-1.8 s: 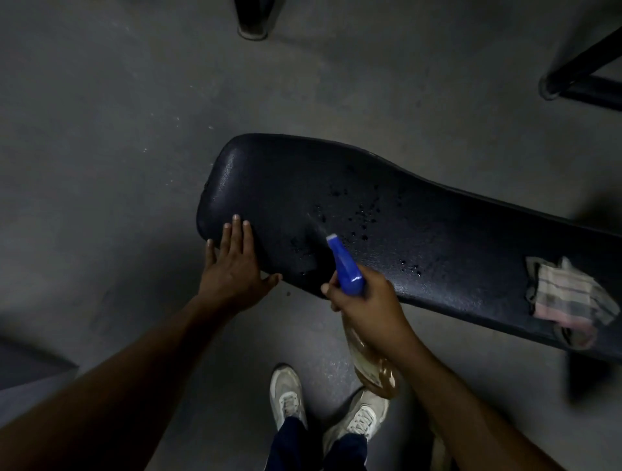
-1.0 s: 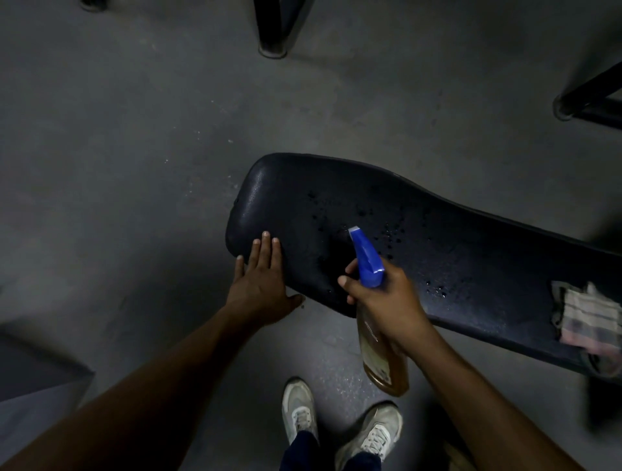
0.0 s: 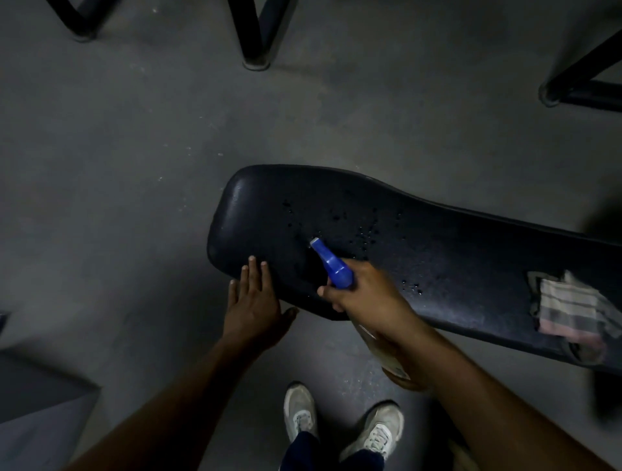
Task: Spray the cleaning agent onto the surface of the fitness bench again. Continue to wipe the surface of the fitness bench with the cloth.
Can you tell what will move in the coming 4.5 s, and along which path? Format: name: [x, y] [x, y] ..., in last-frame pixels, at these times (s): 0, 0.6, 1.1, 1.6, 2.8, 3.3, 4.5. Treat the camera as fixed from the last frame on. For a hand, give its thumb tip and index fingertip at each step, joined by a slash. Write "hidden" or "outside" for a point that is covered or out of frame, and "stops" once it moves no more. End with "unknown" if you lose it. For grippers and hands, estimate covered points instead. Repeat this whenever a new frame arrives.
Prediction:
spray bottle with blue trigger head: [364, 316] [338, 319] [463, 271] [578, 250] [540, 263] stops
striped grey cloth: [575, 313] [575, 313] [575, 313] [575, 313] [516, 314] [416, 282] [419, 246]
left hand: [297, 304]/[260, 257] [282, 305]/[237, 265] [357, 295]/[322, 242] [435, 310]/[411, 251] [439, 314]/[418, 258] [359, 288]/[338, 239] [308, 235]/[291, 191]
right hand: [319, 289]/[329, 287] [296, 309]/[304, 298] [427, 243]/[439, 230] [566, 229]/[594, 199] [534, 351]/[533, 309] [420, 306]/[420, 273] [396, 249]/[407, 227]

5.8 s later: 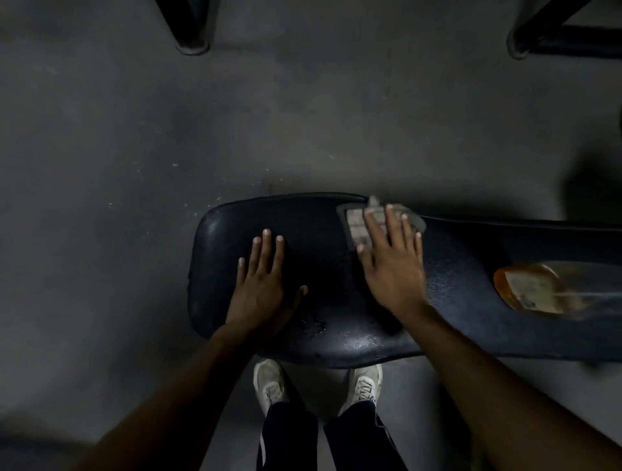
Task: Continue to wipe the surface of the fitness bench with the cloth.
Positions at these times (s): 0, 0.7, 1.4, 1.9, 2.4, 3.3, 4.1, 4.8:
striped grey cloth: [377, 224] [323, 204] [236, 206] [225, 213] [239, 242] [201, 283] [283, 332] [355, 346]
left hand: [304, 283]/[277, 234] [232, 279]/[206, 237] [221, 303]/[196, 257] [215, 320]/[186, 278] [174, 300]/[189, 282] [140, 302]/[186, 302] [192, 333]/[193, 310] [218, 343]/[187, 324]
right hand: [365, 246]/[371, 214] [302, 220]/[311, 193] [225, 225]/[224, 198] [215, 233]/[212, 204] [234, 268]/[225, 237] [198, 318]/[181, 283] [283, 362]/[268, 326] [356, 372]/[348, 336]

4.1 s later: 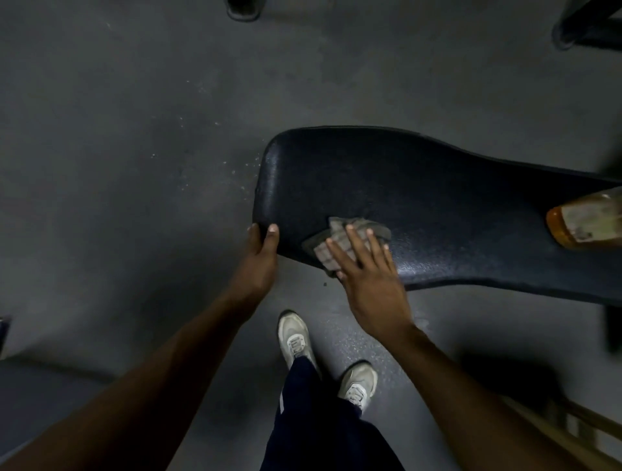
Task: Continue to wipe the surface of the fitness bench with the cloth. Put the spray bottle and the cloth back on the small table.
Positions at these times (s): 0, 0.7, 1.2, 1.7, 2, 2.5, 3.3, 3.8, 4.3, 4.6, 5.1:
spray bottle with blue trigger head: [593, 218] [593, 218] [593, 218] [593, 218] [593, 218] [593, 218] [593, 218] [593, 218] outside outside outside
striped grey cloth: [346, 243] [413, 262] [312, 233] [322, 217] [441, 216] [393, 238] [547, 289] outside outside outside outside
left hand: [272, 224]/[265, 214] [288, 243]/[254, 230] [258, 222]/[262, 225] [256, 196]/[263, 197] [292, 193]/[278, 172] [360, 213]/[342, 184] [525, 270]/[497, 226] outside outside outside outside
right hand: [343, 272]/[334, 235] [411, 287]/[408, 251] [302, 263]/[291, 225] [318, 241]/[315, 207] [417, 223]/[439, 206] [397, 273]/[385, 228] [552, 322]/[554, 279] outside outside outside outside

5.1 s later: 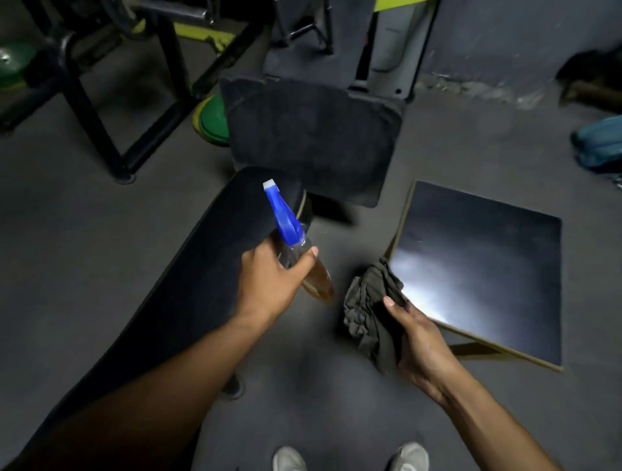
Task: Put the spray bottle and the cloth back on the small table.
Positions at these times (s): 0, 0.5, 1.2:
spray bottle with blue trigger head: [299, 249] [420, 211] [425, 225]
striped grey cloth: [373, 313] [517, 313] [539, 250]
left hand: [316, 246]/[297, 237] [469, 212]/[453, 202] [487, 232]/[459, 209]
right hand: [380, 300]/[368, 286] [530, 303]/[510, 288] [535, 263]/[526, 252]

